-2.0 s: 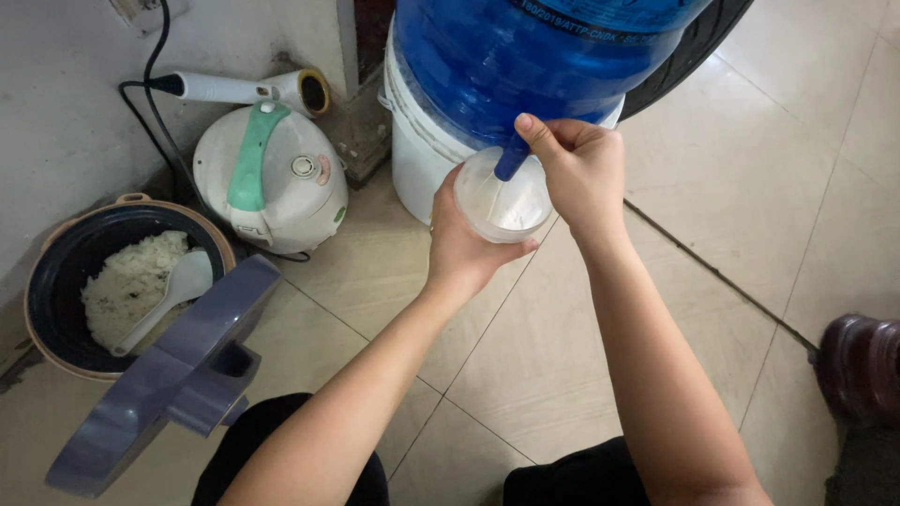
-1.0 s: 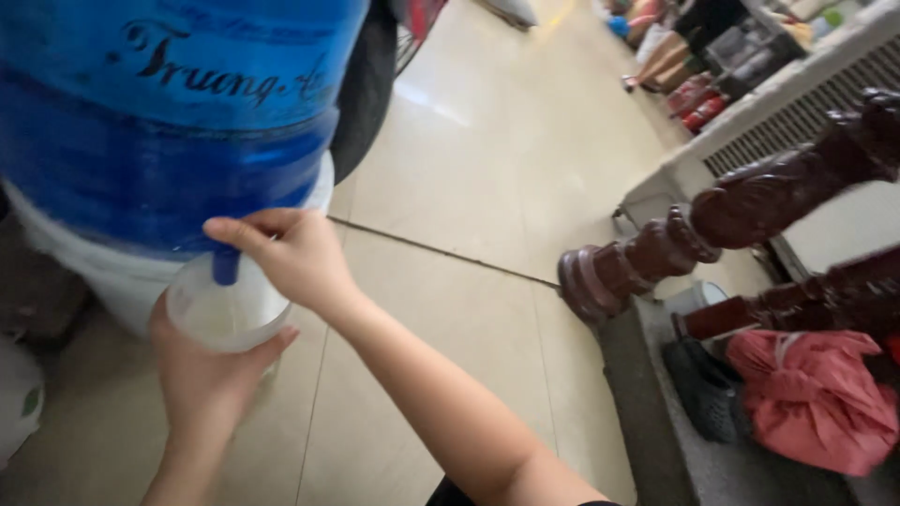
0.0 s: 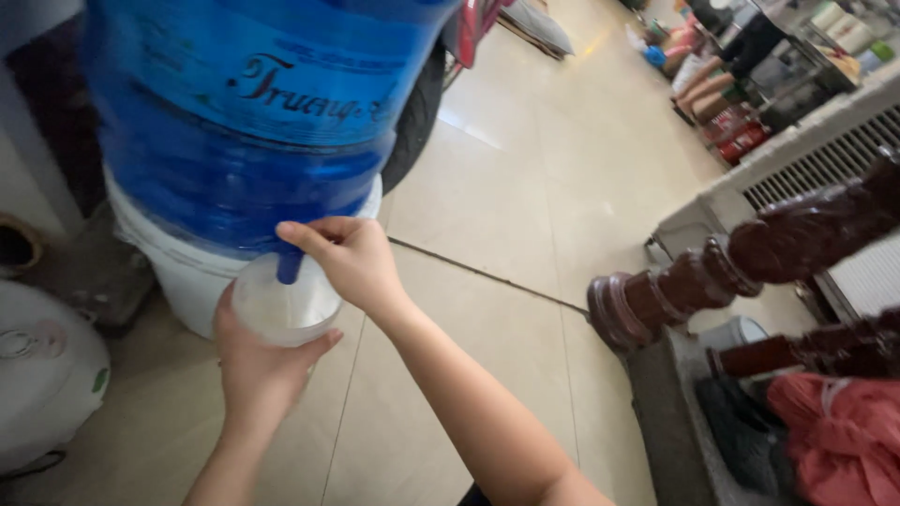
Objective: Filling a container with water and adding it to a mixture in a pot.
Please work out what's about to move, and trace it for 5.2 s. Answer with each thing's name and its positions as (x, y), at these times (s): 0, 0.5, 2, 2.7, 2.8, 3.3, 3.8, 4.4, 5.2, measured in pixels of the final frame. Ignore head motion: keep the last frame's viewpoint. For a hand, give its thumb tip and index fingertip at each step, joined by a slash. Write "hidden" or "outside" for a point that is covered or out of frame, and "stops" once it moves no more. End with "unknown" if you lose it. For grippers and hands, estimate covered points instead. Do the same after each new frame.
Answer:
left hand: (332, 342)/(248, 279) (333, 340)/(265, 274) (345, 328)/(249, 275) (344, 330)/(249, 277) (346, 328)/(250, 276) (349, 331)/(252, 276) (350, 331)/(253, 278) (358, 328)/(253, 276) (347, 329)/(249, 271)

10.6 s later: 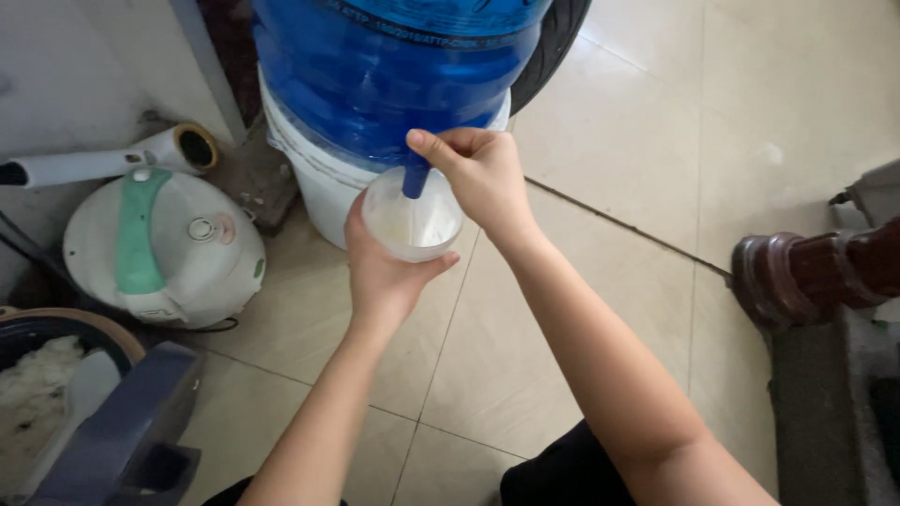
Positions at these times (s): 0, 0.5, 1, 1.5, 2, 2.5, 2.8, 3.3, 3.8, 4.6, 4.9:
left hand: (467, 255)/(377, 185) (462, 255)/(374, 185) (469, 261)/(378, 190) (454, 262)/(378, 189) (448, 265)/(375, 192) (464, 265)/(377, 192) (469, 264)/(375, 193) (463, 251)/(367, 186) (465, 255)/(366, 189) (463, 265)/(368, 192) (459, 260)/(368, 189)

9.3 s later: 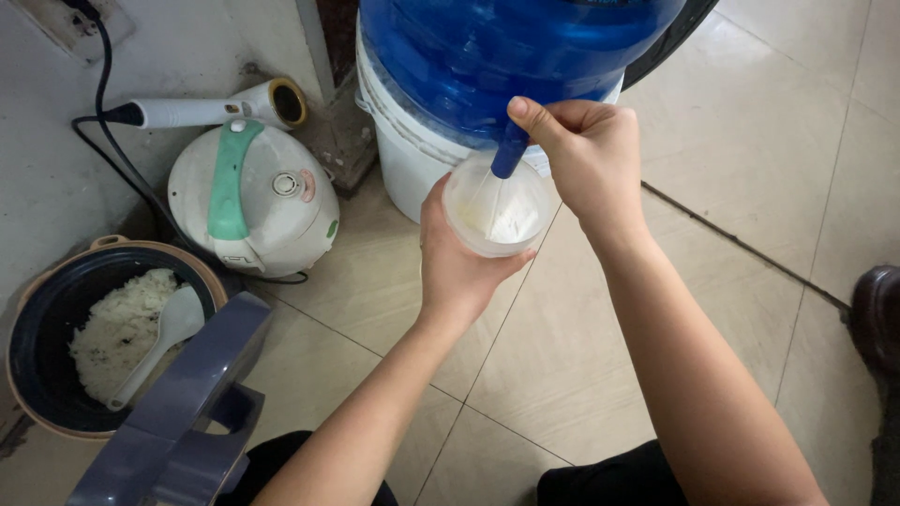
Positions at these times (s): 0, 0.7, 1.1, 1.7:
translucent plastic cup: (496, 204) (491, 205) (505, 222) (593, 261)
left hand: (529, 257)/(461, 171) (522, 255)/(459, 175) (548, 273)/(479, 187) (605, 317)/(565, 225)
right hand: (515, 104)/(526, 126) (516, 125)/(523, 129) (518, 117)/(515, 134) (678, 391)/(705, 359)

